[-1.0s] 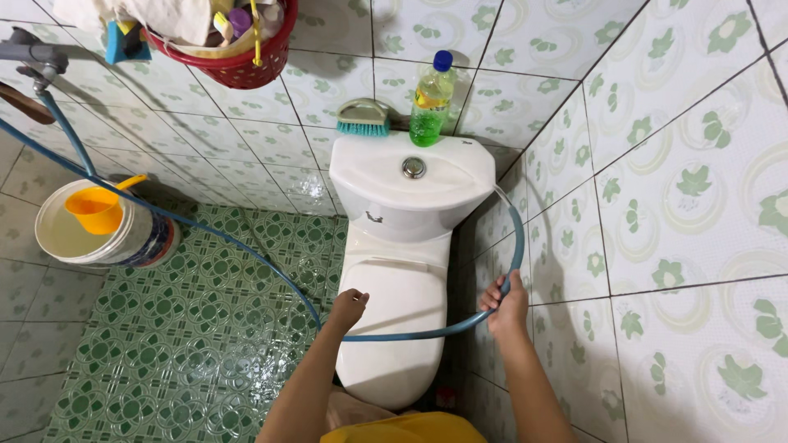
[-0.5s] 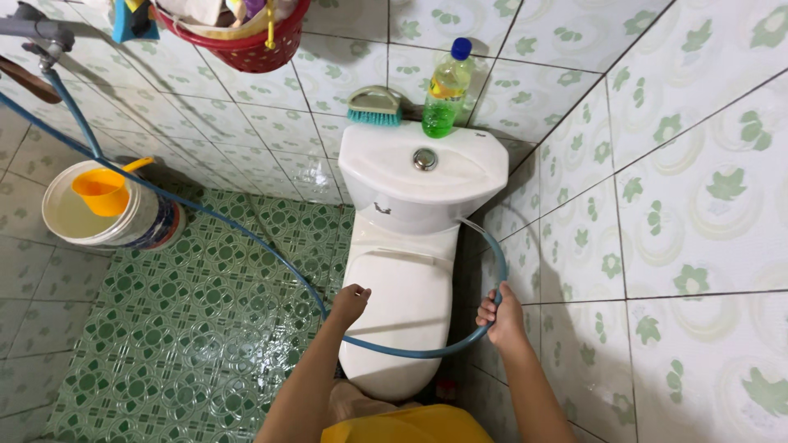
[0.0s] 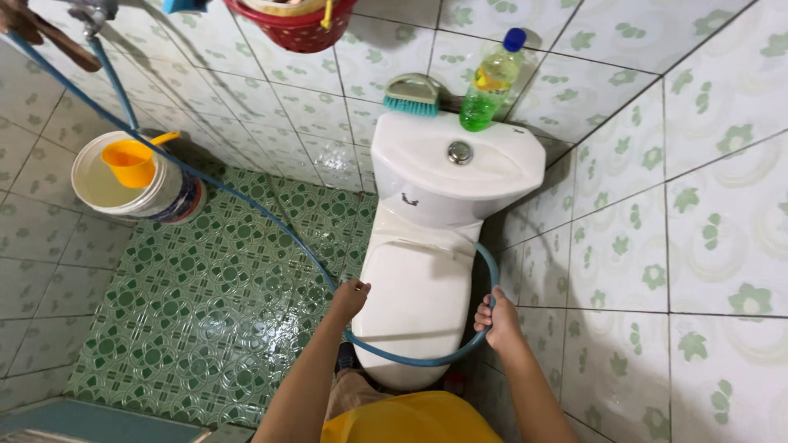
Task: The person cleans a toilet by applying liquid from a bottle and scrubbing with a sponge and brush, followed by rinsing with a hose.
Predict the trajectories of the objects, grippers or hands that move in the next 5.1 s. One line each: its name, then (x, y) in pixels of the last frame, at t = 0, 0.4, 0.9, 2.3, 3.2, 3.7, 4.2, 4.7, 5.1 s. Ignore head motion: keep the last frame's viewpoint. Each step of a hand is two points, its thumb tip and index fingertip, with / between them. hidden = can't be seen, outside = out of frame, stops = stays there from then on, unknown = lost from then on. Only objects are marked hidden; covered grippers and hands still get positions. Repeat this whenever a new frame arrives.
blue water hose: (314, 256) (298, 250) (283, 250) (290, 251) (317, 256) (324, 261) (325, 262) (322, 266) (310, 265)
left hand: (369, 285)/(364, 290) (347, 289)/(345, 294) (327, 295)/(323, 301) (330, 293)/(325, 299) (361, 301)/(357, 305) (371, 304)/(365, 309) (374, 304)/(368, 309) (366, 307)/(361, 310) (348, 309)/(344, 313)
right hand: (498, 286)/(489, 302) (462, 279)/(455, 296) (436, 279)/(430, 297) (449, 285)/(444, 302) (481, 307)/(474, 322) (510, 308)/(500, 320) (517, 312)/(506, 325) (490, 296)/(483, 310) (461, 283)/(456, 300)

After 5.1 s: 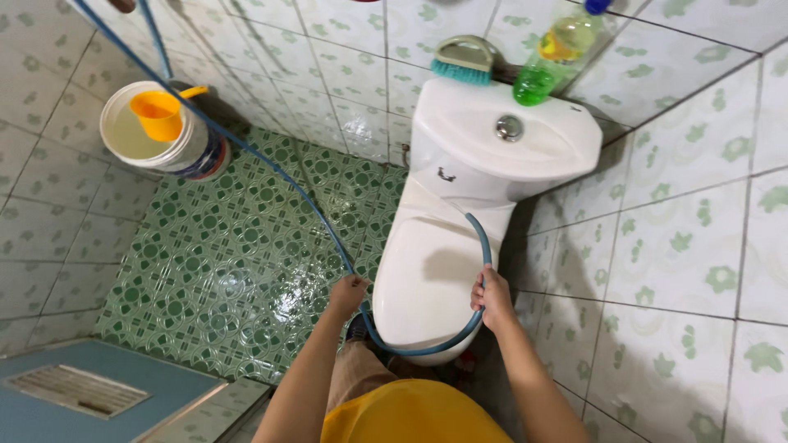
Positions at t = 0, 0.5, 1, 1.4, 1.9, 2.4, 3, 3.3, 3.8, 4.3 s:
blue water hose: (332, 233) (311, 234) (305, 231) (307, 230) (312, 224) (332, 227) (353, 235) (360, 237) (352, 241) (347, 239)
left hand: (367, 281)/(362, 285) (335, 280)/(331, 286) (308, 285)/(304, 288) (307, 284)/(304, 287) (324, 295)/(319, 297) (360, 314)/(353, 315) (404, 315)/(404, 309) (418, 297)/(426, 289) (382, 300)/(361, 279) (409, 292)/(416, 264)
right hand: (488, 265)/(481, 281) (447, 266)/(441, 283) (401, 280)/(393, 295) (411, 286)/(401, 298) (432, 296)/(419, 308) (459, 318)/(447, 328) (462, 352)/(453, 365) (452, 361)/(446, 377) (406, 363)/(404, 379) (419, 357)/(410, 371)

